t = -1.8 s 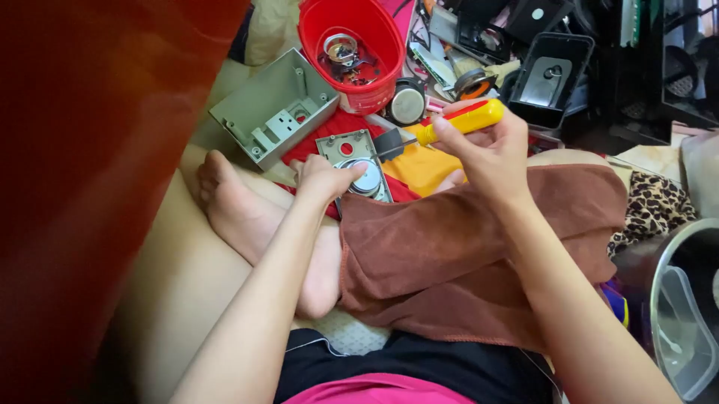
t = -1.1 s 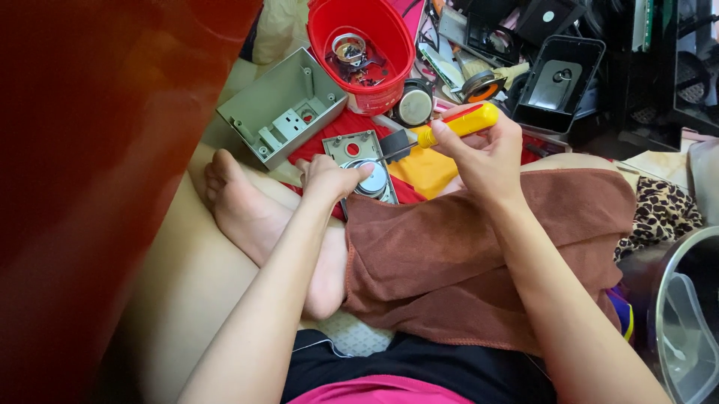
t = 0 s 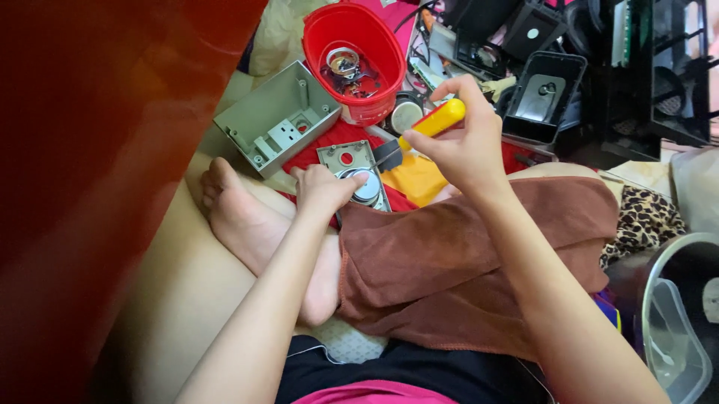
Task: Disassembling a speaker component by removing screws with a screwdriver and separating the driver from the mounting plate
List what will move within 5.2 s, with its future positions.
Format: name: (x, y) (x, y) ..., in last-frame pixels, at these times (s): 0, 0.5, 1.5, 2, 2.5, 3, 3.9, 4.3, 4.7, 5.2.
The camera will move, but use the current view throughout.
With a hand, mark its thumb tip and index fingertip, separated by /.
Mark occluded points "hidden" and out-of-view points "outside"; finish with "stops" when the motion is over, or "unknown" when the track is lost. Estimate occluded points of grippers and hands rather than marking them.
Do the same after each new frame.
yellow and red screwdriver: (422, 130) (409, 124) (406, 130) (409, 128) (404, 131) (404, 131) (456, 145) (495, 155) (452, 193) hidden
gray mounting plate with speaker driver: (356, 178) (353, 178) (354, 177) (354, 176) (354, 176) (353, 178) (355, 177) (364, 166) (371, 136) (413, 152)
left hand: (364, 178)/(315, 172) (360, 177)/(308, 164) (360, 176)/(308, 163) (360, 175)/(308, 163) (360, 176)/(307, 164) (359, 177)/(307, 164) (363, 176)/(324, 180) (378, 175)/(328, 161) (399, 156)/(334, 128) (416, 170)/(382, 116)
right hand: (410, 134)/(435, 92) (415, 122)/(418, 109) (404, 121)/(410, 108) (405, 117)/(418, 111) (402, 106)/(419, 108) (413, 99)/(433, 98) (488, 108)/(499, 144) (519, 136)/(532, 154) (459, 192)/(460, 179) (473, 141)/(454, 122)

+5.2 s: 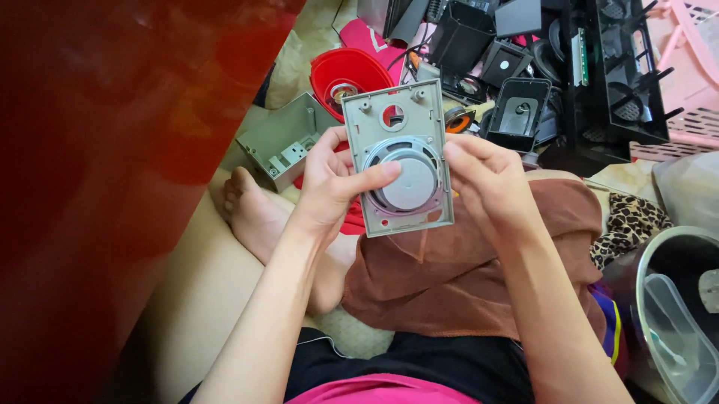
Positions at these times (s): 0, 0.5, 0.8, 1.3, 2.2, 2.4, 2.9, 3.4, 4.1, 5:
gray mounting plate with speaker driver: (399, 159) (399, 165) (403, 174) (416, 167) (480, 188) (510, 185) (480, 189) (495, 196) (488, 203) (485, 205)
left hand: (399, 169)/(371, 131) (398, 172)/(373, 135) (391, 161)/(378, 146) (423, 216)/(395, 147) (450, 188)/(454, 168) (464, 183)/(461, 171) (417, 139)/(415, 143) (482, 172)/(469, 141) (472, 193)/(453, 176) (465, 187)/(447, 179)
right hand: (448, 148)/(433, 136) (444, 159)/(436, 145) (444, 157)/(438, 153) (449, 165)/(449, 152) (506, 177)/(506, 169) (535, 169)/(536, 164) (506, 183)/(507, 172) (518, 191)/(516, 178) (509, 190)/(505, 181) (503, 197)/(499, 179)

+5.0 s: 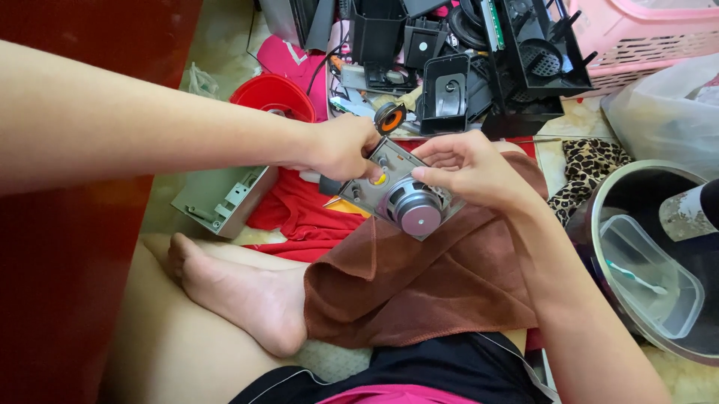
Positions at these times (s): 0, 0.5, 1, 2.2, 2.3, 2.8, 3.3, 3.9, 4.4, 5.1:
gray mounting plate with speaker driver: (404, 191) (399, 194) (396, 195) (393, 191) (393, 191) (391, 190) (394, 191) (392, 191) (393, 201) (377, 180)
left hand: (379, 179)/(361, 175) (373, 178)/(362, 176) (373, 183)/(362, 178) (369, 177)/(364, 171) (369, 176)/(364, 171) (369, 176)/(364, 168) (368, 178)/(363, 171) (370, 172)/(359, 161) (359, 173)/(352, 177) (357, 235)/(341, 240)
right hand: (418, 178)/(411, 160) (408, 182)/(401, 163) (403, 182)/(399, 160) (401, 176)/(410, 154) (400, 177)/(413, 152) (398, 176)/(414, 155) (398, 175)/(411, 160) (397, 173)/(407, 175) (398, 175)/(406, 178) (408, 162)/(411, 154)

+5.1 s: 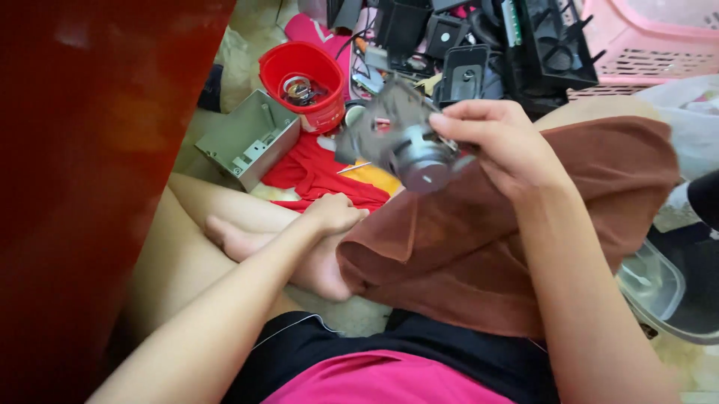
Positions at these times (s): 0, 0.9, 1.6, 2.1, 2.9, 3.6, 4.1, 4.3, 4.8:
gray mounting plate with speaker driver: (404, 139) (359, 102) (316, 119) (367, 133) (346, 138) (352, 136) stops
red cloth with yellow star: (337, 180) (337, 180) (337, 180) (337, 180) (337, 180) (337, 180) (337, 180) (330, 193) (343, 184)
left hand: (369, 215)/(353, 221) (349, 229)/(332, 232) (344, 252)/(349, 240) (358, 248)/(354, 250) (339, 226)/(343, 237) (345, 227)/(339, 231) (304, 216)/(305, 213) (311, 208)/(311, 201) (299, 201)/(303, 191)
right hand: (434, 124)/(436, 120) (386, 104)/(395, 106) (337, 117)/(351, 114) (385, 128)/(396, 129) (358, 131)/(368, 134) (364, 130)/(374, 134) stops

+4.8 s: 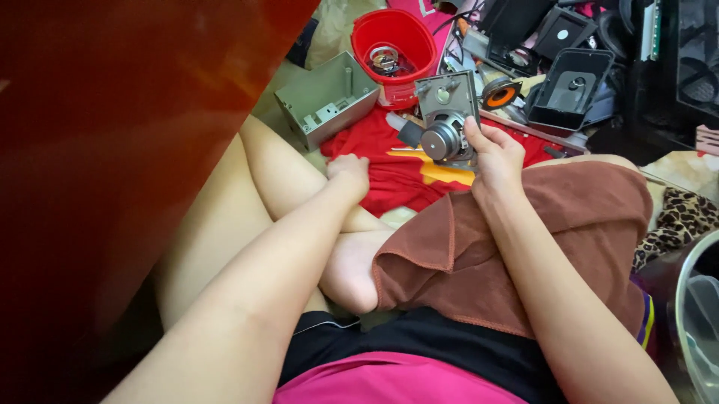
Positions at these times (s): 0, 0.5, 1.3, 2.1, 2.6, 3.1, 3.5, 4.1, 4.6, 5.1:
gray mounting plate with speaker driver: (447, 120) (457, 112) (466, 104) (452, 103) (457, 104) (450, 116) (455, 112) (440, 113) (427, 120) (438, 123)
red cloth with yellow star: (407, 168) (406, 167) (401, 169) (400, 171) (404, 168) (397, 173) (405, 158) (403, 164) (397, 167) (468, 125)
left hand: (358, 174)/(363, 165) (365, 160)/(365, 162) (412, 226)/(415, 226) (408, 214)/(415, 207) (408, 220)/(406, 222) (430, 170)/(430, 155) (422, 214)/(418, 221) (423, 215)/(419, 220) (419, 228)/(409, 230) (383, 219)/(373, 224)
right hand: (466, 115)/(471, 123) (480, 108)/(481, 116) (493, 106)/(491, 115) (481, 105)/(480, 113) (485, 104)/(482, 112) (481, 116)/(477, 123) (482, 114)/(477, 121) (466, 117)/(466, 123) (457, 121)/(459, 121) (468, 122)/(466, 126)

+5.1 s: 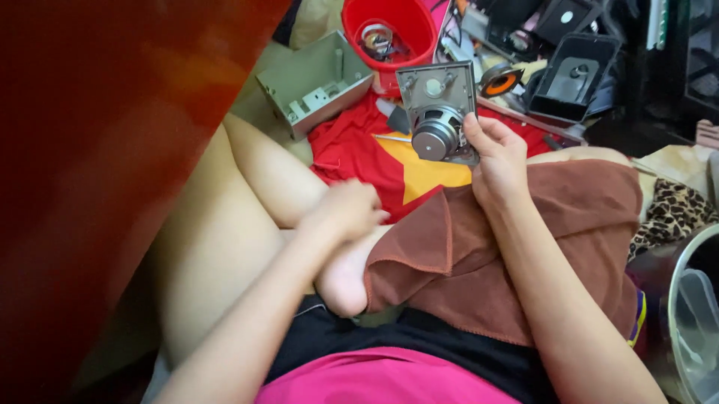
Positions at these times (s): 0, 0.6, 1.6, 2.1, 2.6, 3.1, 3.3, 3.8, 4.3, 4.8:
gray mounting plate with speaker driver: (438, 113) (391, 155) (375, 172) (373, 167) (396, 170) (400, 169) (397, 165) (393, 164) (396, 164) (388, 157)
left hand: (380, 214)/(370, 219) (309, 140)/(297, 132) (392, 209)/(378, 137) (386, 201)/(373, 125) (342, 135)/(363, 156) (325, 135)/(354, 162) (322, 129)/(351, 158) (316, 126)/(344, 154) (319, 131)/(349, 156) (307, 123)/(318, 146)
right hand: (470, 113)/(467, 116) (399, 158)/(410, 147) (383, 143)/(383, 144) (382, 136)/(383, 139) (411, 132)/(412, 141) (399, 195)/(413, 135) (388, 203)/(405, 128) (385, 197)/(404, 126) (384, 198)/(404, 122) (469, 129)/(444, 107)

